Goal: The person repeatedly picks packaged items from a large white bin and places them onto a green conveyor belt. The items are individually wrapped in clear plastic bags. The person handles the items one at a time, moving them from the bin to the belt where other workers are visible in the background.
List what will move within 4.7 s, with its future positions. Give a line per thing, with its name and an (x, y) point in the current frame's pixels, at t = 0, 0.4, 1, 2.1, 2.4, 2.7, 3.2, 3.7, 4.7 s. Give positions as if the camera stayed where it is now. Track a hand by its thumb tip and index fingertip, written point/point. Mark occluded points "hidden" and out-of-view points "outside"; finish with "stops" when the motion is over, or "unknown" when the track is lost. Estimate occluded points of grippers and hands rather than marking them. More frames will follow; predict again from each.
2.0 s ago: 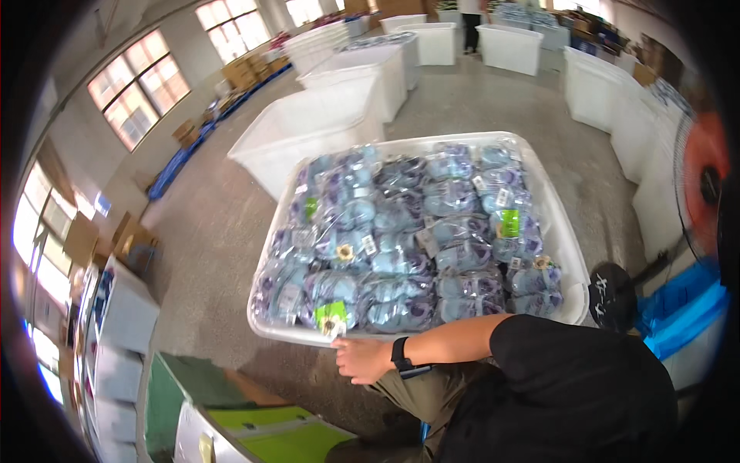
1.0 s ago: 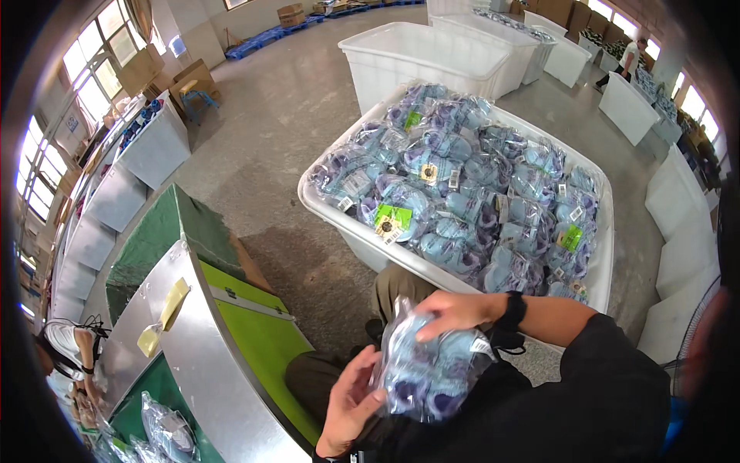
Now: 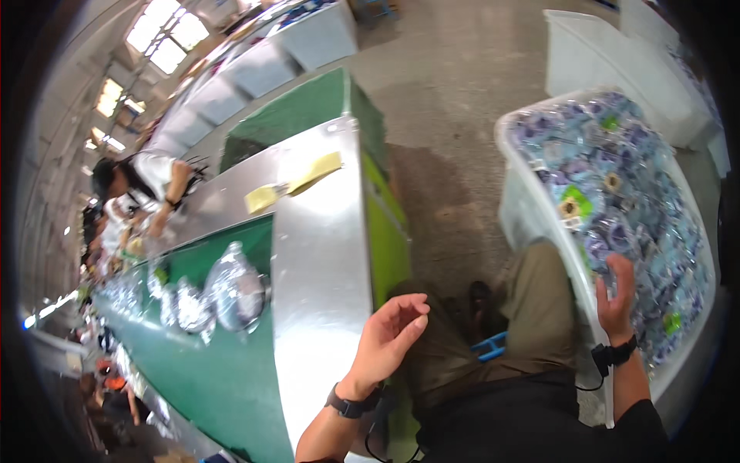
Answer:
bagged pair of blue and purple shoes: (235, 289) (238, 290) (249, 291) (403, 328) (409, 332) (472, 371) (578, 315) (638, 223) hidden
left hand: (422, 321)/(424, 300) (231, 301)/(208, 300) (259, 323)/(236, 317) (359, 324)/(372, 323) (370, 324)/(384, 323) (433, 361)/(440, 317) (463, 346)/(463, 309) (435, 340)/(436, 314) (317, 327)/(315, 311)
right hand: (605, 280)/(610, 261) (563, 294)/(563, 285) (560, 296)/(560, 288) (546, 305)/(547, 289) (542, 305)/(543, 286) (532, 303)/(517, 305) (603, 284)/(595, 285) (653, 239)/(645, 243) (558, 270)/(558, 258)

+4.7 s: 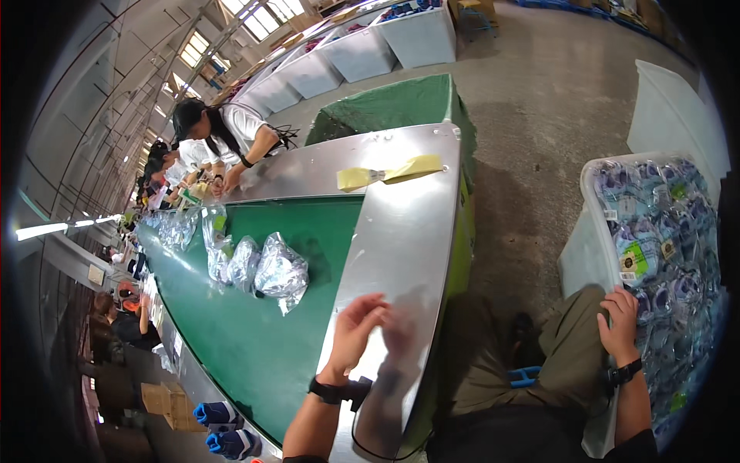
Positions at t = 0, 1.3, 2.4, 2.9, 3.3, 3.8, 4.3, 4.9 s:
bagged pair of blue and purple shoes: (281, 272) (288, 330) (404, 308) (563, 424) (633, 371) (708, 276) (707, 279) (714, 278)
left hand: (381, 311)/(383, 296) (257, 346)/(262, 346) (348, 303)/(372, 293) (516, 404)/(526, 381) (524, 380)/(537, 349) (484, 370)/(491, 349) (479, 366)/(485, 346) (474, 367)/(476, 343)
right hand: (603, 319)/(606, 307) (604, 317)/(606, 310) (592, 339)/(593, 322) (572, 382)/(551, 382) (642, 350)/(630, 345) unknown

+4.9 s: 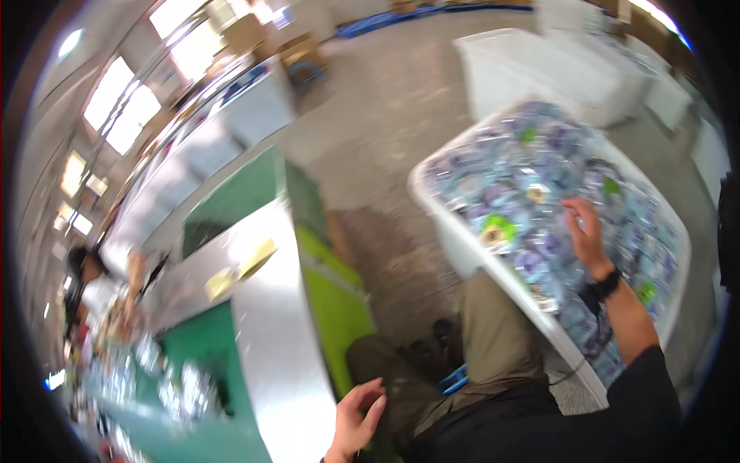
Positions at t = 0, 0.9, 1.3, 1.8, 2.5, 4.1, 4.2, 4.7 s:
bagged pair of blue and purple shoes: (199, 389) (208, 382) (215, 384) (229, 403) (234, 393) (509, 365) (514, 361) (559, 325)
left hand: (387, 400)/(378, 380) (209, 396)/(202, 396) (237, 397)/(224, 402) (260, 423)/(255, 422) (256, 417)/(229, 420) (468, 387)/(449, 331) (477, 380)/(458, 326) (424, 369)/(408, 330)
right hand: (569, 215)/(566, 205) (489, 269)/(487, 259) (490, 269)/(489, 259) (491, 269)/(490, 259) (490, 269)/(489, 260) (508, 345)/(487, 343) (518, 345)/(492, 342) (545, 295)/(534, 304)

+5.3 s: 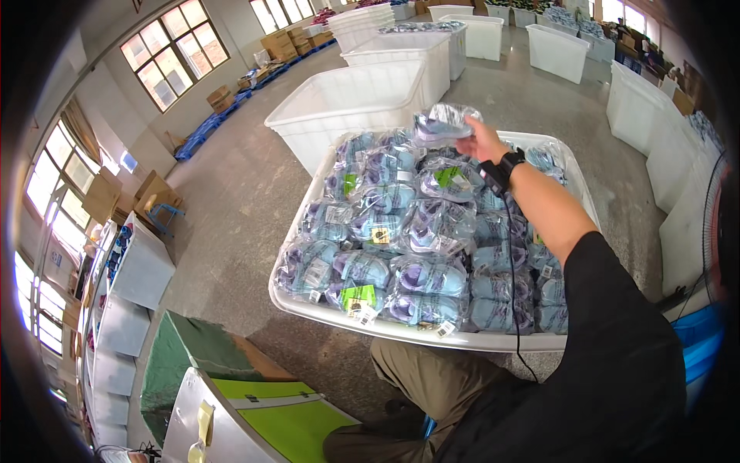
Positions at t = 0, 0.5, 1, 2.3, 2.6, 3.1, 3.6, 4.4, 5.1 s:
bagged pair of blue and purple shoes: (446, 125) (444, 144) stops
bagged pair of blue and purple shoes: hidden hidden hidden outside outside outside outside (413, 403) (497, 148)
left hand: outside outside outside outside outside outside outside (410, 461)/(380, 431) (387, 454)/(366, 433)
right hand: (464, 116)/(457, 129) (444, 199)/(443, 205) (433, 340)/(425, 338) (426, 381)/(415, 376) (422, 389)/(410, 383) (407, 422)/(389, 417) (394, 428)/(374, 422) (428, 377)/(407, 356) (514, 167)/(511, 172)

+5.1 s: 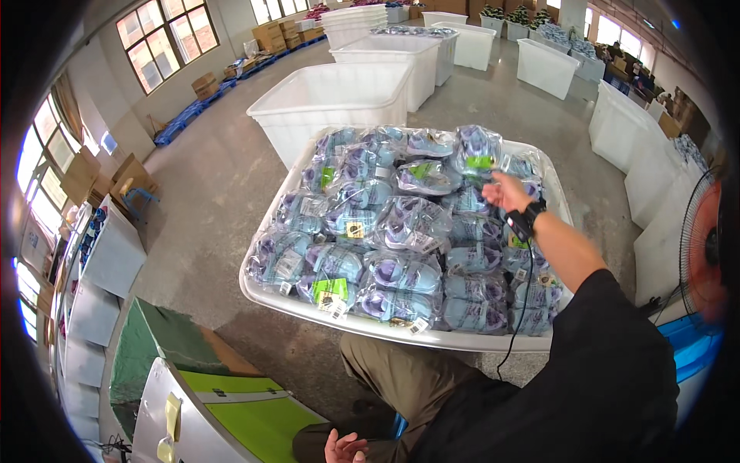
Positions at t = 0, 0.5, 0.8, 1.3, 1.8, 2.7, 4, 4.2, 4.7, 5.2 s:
left hand: (359, 453)/(337, 431) (353, 458)/(341, 439) outside/(336, 449) outside outside outside outside outside outside outside
right hand: (493, 171)/(489, 177) (443, 231)/(440, 233) (415, 349)/(407, 341) (419, 351)/(412, 345) (419, 353)/(415, 347) (423, 355)/(419, 349) (407, 366)/(400, 359) (388, 414)/(376, 410) outside/(274, 441) (276, 441)/(274, 437)

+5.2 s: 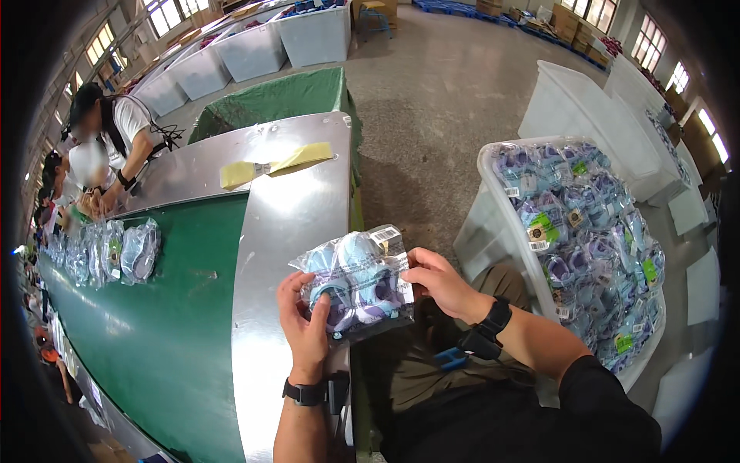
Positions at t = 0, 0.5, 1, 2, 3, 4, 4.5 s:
bagged pair of blue and purple shoes: (356, 281) (406, 294) (634, 260) (638, 275) (639, 276) hidden hidden
bagged pair of blue and purple shoes: (140, 250) (140, 250) (140, 250) (140, 250) (140, 250) (166, 245) (171, 255)
left hand: (325, 300)/(312, 277) (304, 291)/(305, 279) (292, 288)/(298, 286) (296, 289)/(300, 300) (299, 295)/(305, 295) (184, 255)/(164, 254) (207, 289)/(187, 275)
right hand: (400, 273)/(394, 268) (412, 286)/(408, 286) (647, 284)/(641, 280) (620, 290)/(630, 277) (524, 332)/(526, 322) stops

